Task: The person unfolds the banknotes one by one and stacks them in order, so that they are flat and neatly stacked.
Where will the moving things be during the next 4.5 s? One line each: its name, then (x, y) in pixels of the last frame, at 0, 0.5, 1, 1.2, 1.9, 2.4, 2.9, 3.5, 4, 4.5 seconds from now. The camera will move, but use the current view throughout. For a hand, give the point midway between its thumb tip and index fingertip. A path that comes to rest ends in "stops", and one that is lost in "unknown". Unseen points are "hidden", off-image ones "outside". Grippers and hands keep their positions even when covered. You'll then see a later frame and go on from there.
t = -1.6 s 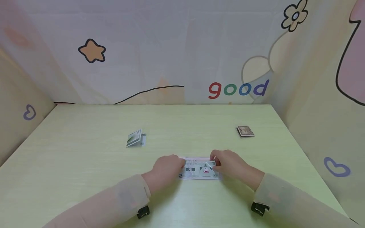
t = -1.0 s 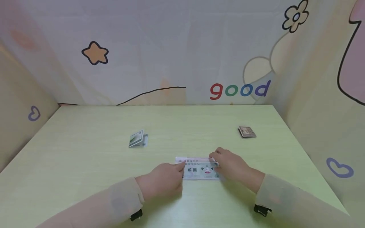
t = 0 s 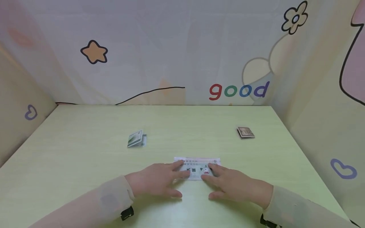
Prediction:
pale green 2-yuan play banknote: (136, 139) (136, 139) (139, 139) (140, 140) (146, 136) (162, 141) (186, 152) (194, 156) (200, 160) (200, 169)
left hand: (189, 178) (154, 140) (146, 139) (144, 135) (136, 127) (149, 137) (170, 147) (177, 146) (184, 161) (185, 171)
right hand: (205, 182) (206, 181) (206, 181) (205, 181) (205, 180) (202, 166) (202, 159) (211, 157) (216, 156) (215, 161)

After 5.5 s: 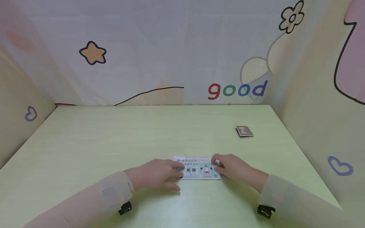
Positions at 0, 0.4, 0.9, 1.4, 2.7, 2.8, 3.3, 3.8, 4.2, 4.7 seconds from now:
brown play banknote: (245, 131) (245, 131) (245, 131) (245, 131) (244, 133) (243, 134) (237, 132) (222, 142) (206, 159) (203, 160)
left hand: (184, 178) (184, 181) (184, 185) (184, 185) (184, 183) (184, 183) (187, 181) (194, 155) (197, 144) (195, 149)
right hand: (213, 164) (214, 169) (214, 169) (232, 138) (239, 130) (238, 130) (236, 124) (221, 133) (204, 148) (205, 155)

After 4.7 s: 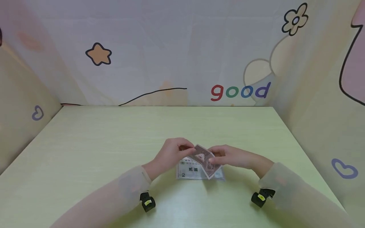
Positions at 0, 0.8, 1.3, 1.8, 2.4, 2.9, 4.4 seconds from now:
brown play banknote: (205, 160) (205, 158) (201, 167) (200, 169) stops
left hand: (197, 149) (194, 163) (191, 179) (191, 182) (190, 184) (190, 183) (188, 180)
right hand: (207, 155) (214, 153) (212, 159) (211, 163) (210, 163) (210, 167) (207, 177)

